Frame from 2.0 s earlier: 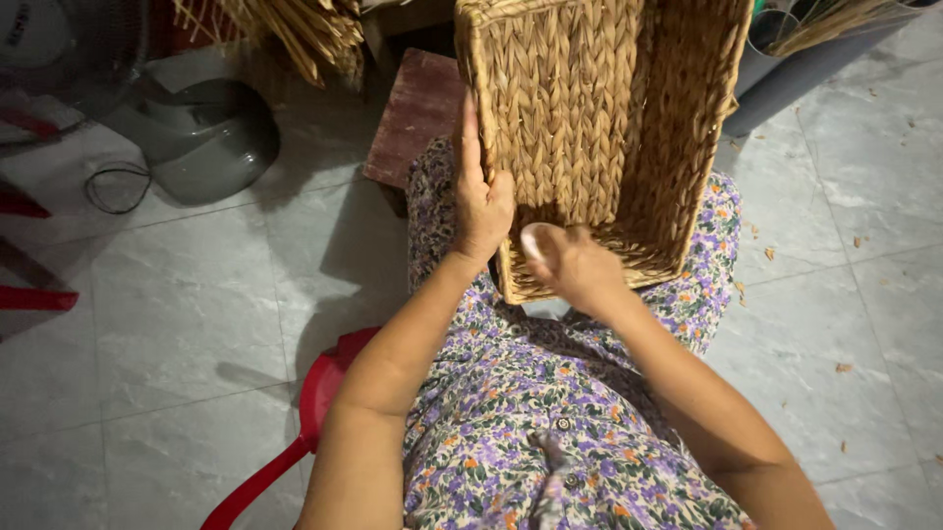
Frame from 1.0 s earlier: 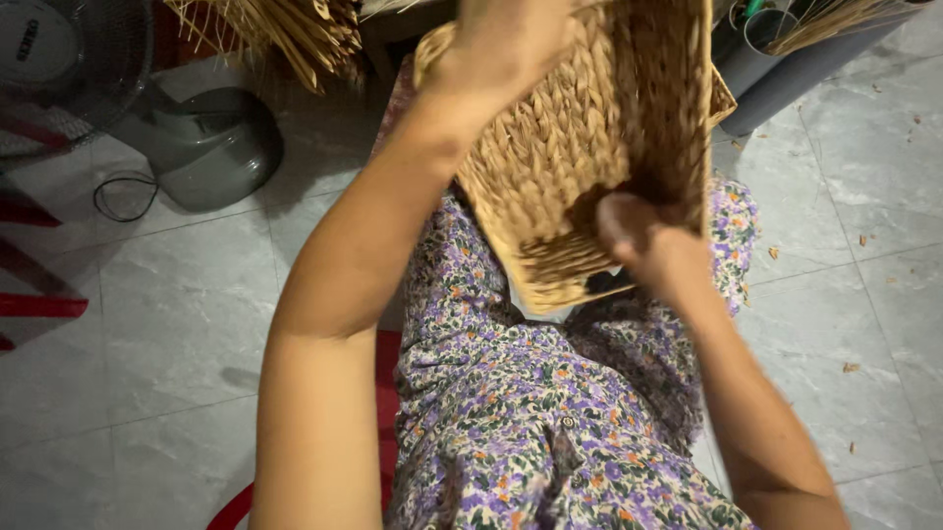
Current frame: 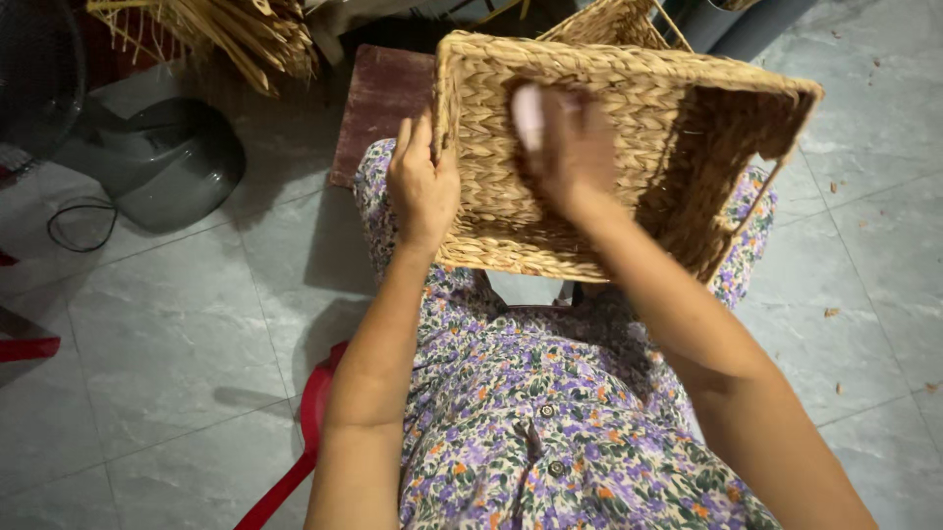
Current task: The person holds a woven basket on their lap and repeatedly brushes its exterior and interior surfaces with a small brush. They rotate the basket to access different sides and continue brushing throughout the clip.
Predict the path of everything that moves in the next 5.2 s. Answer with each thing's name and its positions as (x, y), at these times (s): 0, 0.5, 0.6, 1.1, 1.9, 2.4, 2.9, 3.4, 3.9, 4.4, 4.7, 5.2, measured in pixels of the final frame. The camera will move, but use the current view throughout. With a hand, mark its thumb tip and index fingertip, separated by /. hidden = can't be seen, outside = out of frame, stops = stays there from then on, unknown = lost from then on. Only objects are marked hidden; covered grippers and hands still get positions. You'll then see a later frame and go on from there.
pink scrub brush with white bristles: (529, 118) (572, 103) (533, 99) (667, 113) (625, 137) (503, 164) (608, 166) (482, 146) (667, 120) (513, 104) (681, 108) (487, 130)
right hand: (538, 149)/(549, 89) (551, 127)/(609, 75) (521, 137)/(570, 65) (614, 149)/(703, 86) (583, 177)/(658, 103) (492, 206)/(517, 127) (580, 207)/(626, 138) (481, 195)/(509, 106) (623, 155)/(706, 94) (507, 150)/(546, 71) (622, 147)/(715, 84) (478, 174)/(519, 88)

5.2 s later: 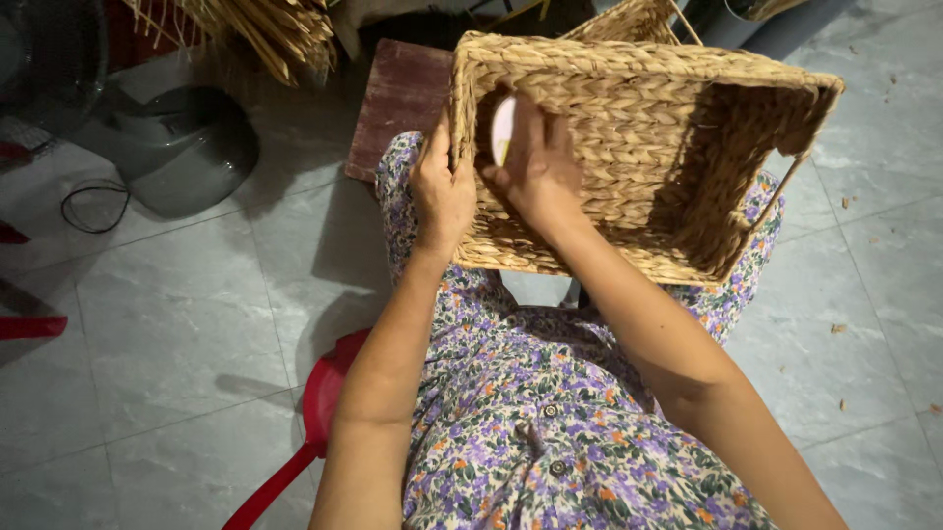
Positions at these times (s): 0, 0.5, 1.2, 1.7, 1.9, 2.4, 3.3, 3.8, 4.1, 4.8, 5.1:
pink scrub brush with white bristles: (504, 131) (680, 142) (565, 166) (548, 171) (479, 175) (668, 162) (687, 111) (559, 114) (696, 123) (536, 159) (659, 163)
right hand: (492, 174)/(538, 90) (637, 170)/(722, 124) (547, 202)/(594, 143) (533, 208)/(580, 146) (480, 218)/(505, 141) (628, 194)/(710, 141) (662, 132)/(721, 94) (526, 154)/(592, 84) (646, 157)/(732, 106) (523, 201)/(568, 134) (627, 187)/(706, 151)

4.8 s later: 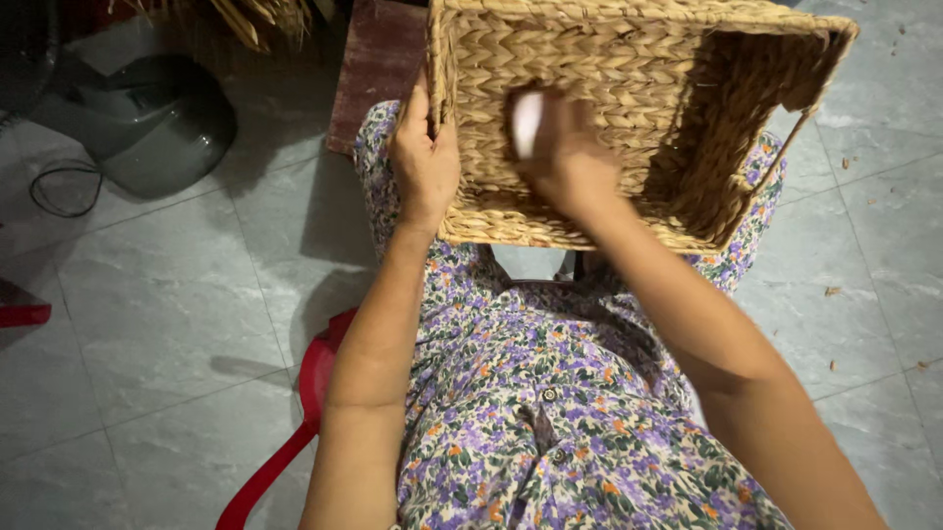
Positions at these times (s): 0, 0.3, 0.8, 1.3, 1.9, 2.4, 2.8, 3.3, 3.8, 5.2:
woven rectangular basket with cut-out handles: (626, 121) (621, 124) (619, 127) (616, 128) (600, 119) (588, 115) (594, 135) (601, 138) (591, 138) (596, 132)
pink scrub brush with white bristles: (526, 124) (657, 124) (519, 114) (674, 142) (711, 166) (794, 165) (851, 127) (528, 156) (734, 147) (472, 186)
left hand: (447, 113)/(425, 61) (445, 115)/(425, 61) (436, 121)/(419, 65) (435, 120)/(416, 69) (436, 133)/(413, 76) (444, 132)/(448, 112) (423, 68)/(429, 40) (439, 53)/(456, 81) (438, 62)/(445, 89) (439, 43)/(445, 77)
right hand: (514, 170)/(560, 94) (623, 151)/(707, 109) (502, 149)/(541, 95) (635, 176)/(713, 114) (676, 198)/(773, 152) (812, 183)/(827, 144) (914, 153)/(873, 103) (512, 199)/(587, 120) (679, 179)/(776, 119) (479, 224)/(511, 148)

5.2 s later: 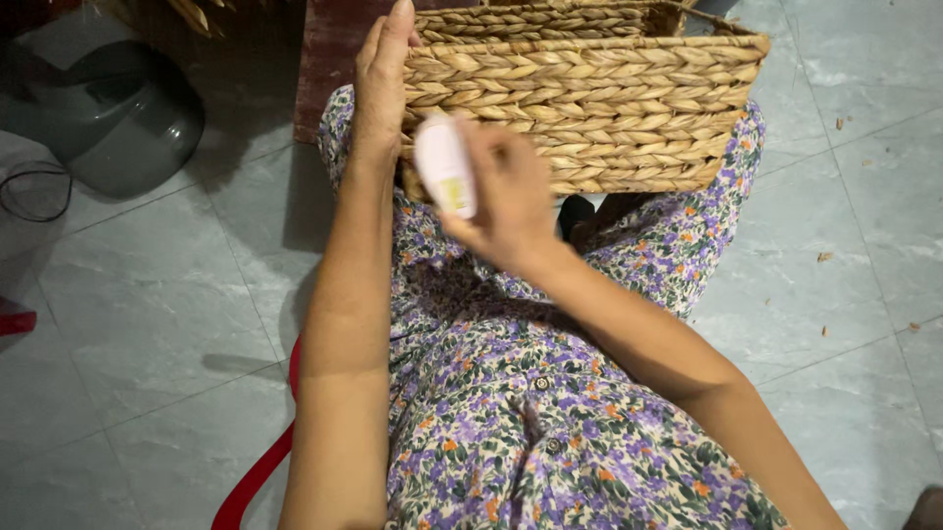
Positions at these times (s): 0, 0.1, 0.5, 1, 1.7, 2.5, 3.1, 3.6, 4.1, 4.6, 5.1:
woven rectangular basket with cut-out handles: (575, 100) (574, 98) (570, 102) (567, 107) (556, 113) (571, 105) (568, 100) (563, 104) (559, 108) (567, 104) (555, 68)
pink scrub brush with white bristles: (445, 166) (525, 154) (619, 139) (675, 105) (610, 120) (452, 172) (602, 139) (671, 113) (777, 108) (763, 77) (651, 98)
left hand: (399, 10)/(411, 49) (398, 15)/(410, 52) (396, 19)/(409, 52) (391, 27)/(404, 58) (385, 26)/(397, 58) (399, 17)/(403, 54) (397, 21)/(403, 55) (390, 28)/(395, 57) (389, 40)/(397, 60) (409, 66)/(415, 89) (618, 199)/(628, 166)
right hand: (456, 206)/(483, 123) (516, 191)/(559, 120) (585, 163)/(675, 108) (628, 137)/(723, 69) (580, 152)/(652, 82) (460, 217)/(480, 128) (572, 168)/(651, 104) (627, 143)/(723, 77) (759, 113)/(835, 65) (764, 96)/outside (692, 105)/(648, 30)

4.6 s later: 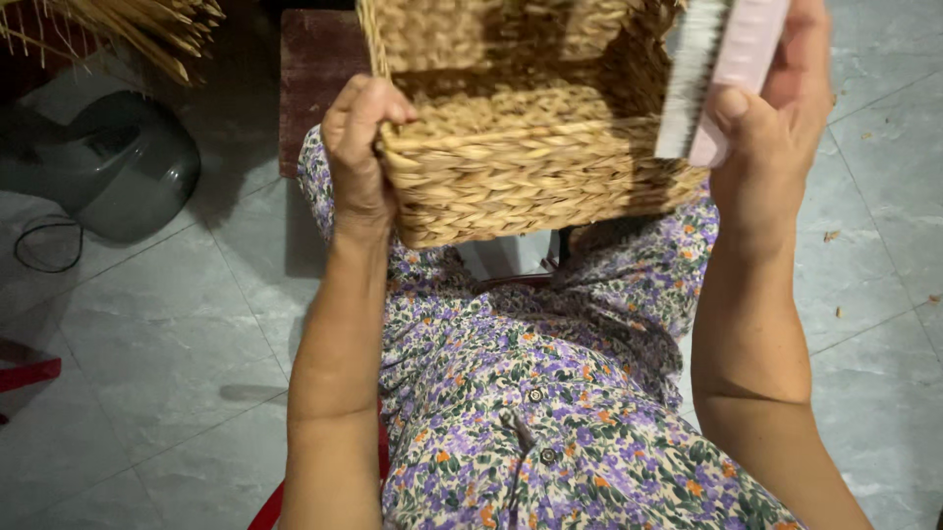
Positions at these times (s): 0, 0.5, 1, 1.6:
woven rectangular basket with cut-out handles: (538, 118) (524, 83) (688, 110) (754, 108)
pink scrub brush with white bristles: (725, 77) (619, 105) (843, 95) (869, 98)
left hand: (383, 94)/(391, 115) (601, 203)/(607, 171) (637, 199)/(629, 184) (514, 165)/(507, 136)
right hand: (724, 98)/outside (656, 111)/(611, 38) (870, 124)/(827, 58) (921, 106)/(897, 78)

